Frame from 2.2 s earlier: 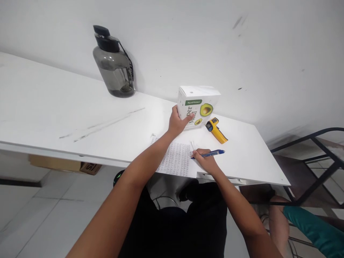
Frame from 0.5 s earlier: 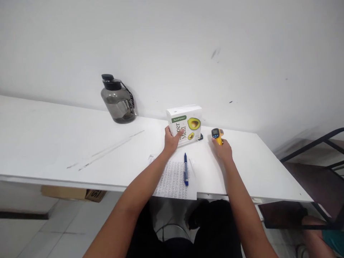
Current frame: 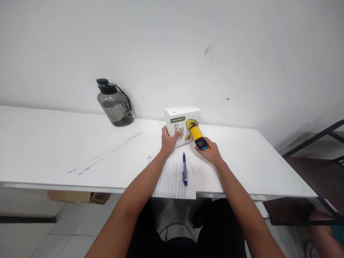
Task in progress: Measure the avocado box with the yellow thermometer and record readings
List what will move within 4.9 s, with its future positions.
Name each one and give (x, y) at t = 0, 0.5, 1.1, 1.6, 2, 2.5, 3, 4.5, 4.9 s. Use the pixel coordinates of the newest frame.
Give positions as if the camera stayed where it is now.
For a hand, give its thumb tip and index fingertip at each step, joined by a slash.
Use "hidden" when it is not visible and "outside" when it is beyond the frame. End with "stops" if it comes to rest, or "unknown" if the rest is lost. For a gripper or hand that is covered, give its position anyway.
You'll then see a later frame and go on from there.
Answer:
yellow infrared thermometer: (199, 138) (200, 138) (201, 137) (208, 133) (207, 134) (209, 132) (212, 137) (211, 140) (211, 140)
blue pen: (185, 169) (185, 169) (185, 169) (185, 169) (185, 169) (185, 169) (185, 169) (188, 173) (206, 174)
right hand: (196, 148)/(198, 141) (196, 147)/(197, 140) (196, 144)/(199, 137) (201, 138)/(204, 135) (201, 138)/(204, 136) (205, 139)/(214, 133) (209, 143)/(213, 139) (189, 165)/(192, 164) (189, 170)/(195, 178)

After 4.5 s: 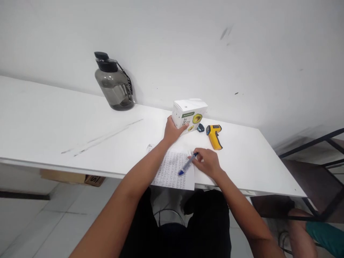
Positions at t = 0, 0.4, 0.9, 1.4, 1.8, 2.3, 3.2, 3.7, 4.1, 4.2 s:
blue pen: (188, 165) (207, 167) (206, 168) (207, 167) (207, 167) (208, 167) (193, 146) (188, 137) stops
right hand: (190, 158)/(192, 156) (190, 162)/(194, 170) (190, 165)/(197, 173) (190, 164)/(197, 173) (192, 163)/(201, 172) (192, 162)/(200, 172) (195, 140)/(190, 137) (197, 138)/(195, 136) (208, 134)/(217, 131) (207, 135)/(216, 132)

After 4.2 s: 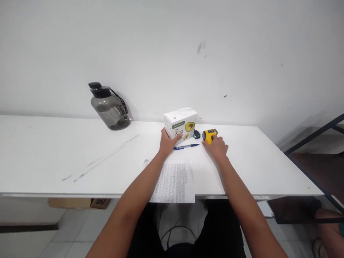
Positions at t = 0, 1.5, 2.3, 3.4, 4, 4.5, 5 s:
white avocado box: (181, 125) (181, 125) (176, 124) (172, 123) stops
yellow infrared thermometer: (210, 135) (197, 137) (203, 132) (205, 132) (214, 132) (212, 134) (211, 134)
left hand: (182, 134)/(169, 128) (179, 133)/(167, 124) (176, 130)/(162, 125) stops
right hand: (204, 141)/(213, 137) (194, 144)/(195, 139) (196, 139)/(200, 135) (199, 137)/(202, 133) (210, 137)/(214, 134) stops

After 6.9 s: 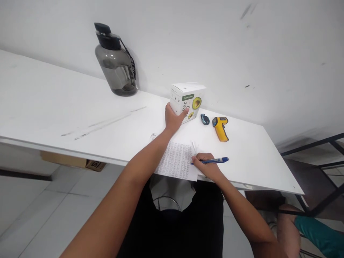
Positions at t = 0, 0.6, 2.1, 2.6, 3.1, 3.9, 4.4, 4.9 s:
yellow infrared thermometer: (220, 127) (220, 127) (220, 127) (220, 127) (220, 127) (220, 124) (227, 115) (211, 120)
blue pen: (211, 161) (211, 161) (213, 161) (215, 159) (193, 147) (185, 143) stops
right hand: (191, 157)/(201, 166) (191, 158)/(201, 167) (193, 156)/(205, 165) (194, 154)/(198, 164) (187, 138)/(183, 137) (213, 128)/(223, 125) (219, 122)/(219, 120) (205, 129)/(205, 125)

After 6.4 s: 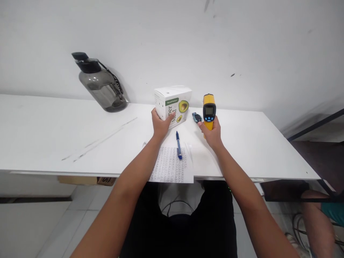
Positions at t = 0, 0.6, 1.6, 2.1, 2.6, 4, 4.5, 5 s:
yellow infrared thermometer: (209, 112) (206, 113) (213, 118) (211, 120) (212, 124) stops
blue pen: (178, 145) (178, 145) (178, 145) (178, 145) (185, 144) (208, 165) (206, 162) (207, 161)
right hand: (198, 122)/(203, 116) (197, 123)/(201, 117) (208, 124)/(216, 119) (203, 124)/(207, 119) (185, 130)/(186, 136) (188, 159)/(185, 166) (183, 160)/(196, 170) (185, 159)/(195, 169)

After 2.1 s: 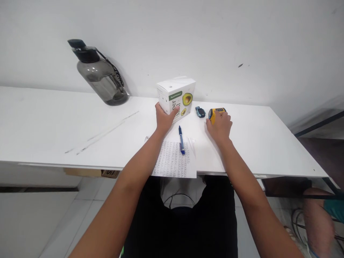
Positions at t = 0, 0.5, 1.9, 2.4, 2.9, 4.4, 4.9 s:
blue pen: (181, 140) (188, 139) (210, 161) (208, 158) (209, 158) (209, 157) (213, 155)
right hand: (206, 118)/(211, 113) (188, 125)/(189, 131) (192, 154)/(187, 161) (186, 155)/(200, 165) (188, 154)/(198, 164) (188, 154)/(198, 164) (192, 148)/(195, 159)

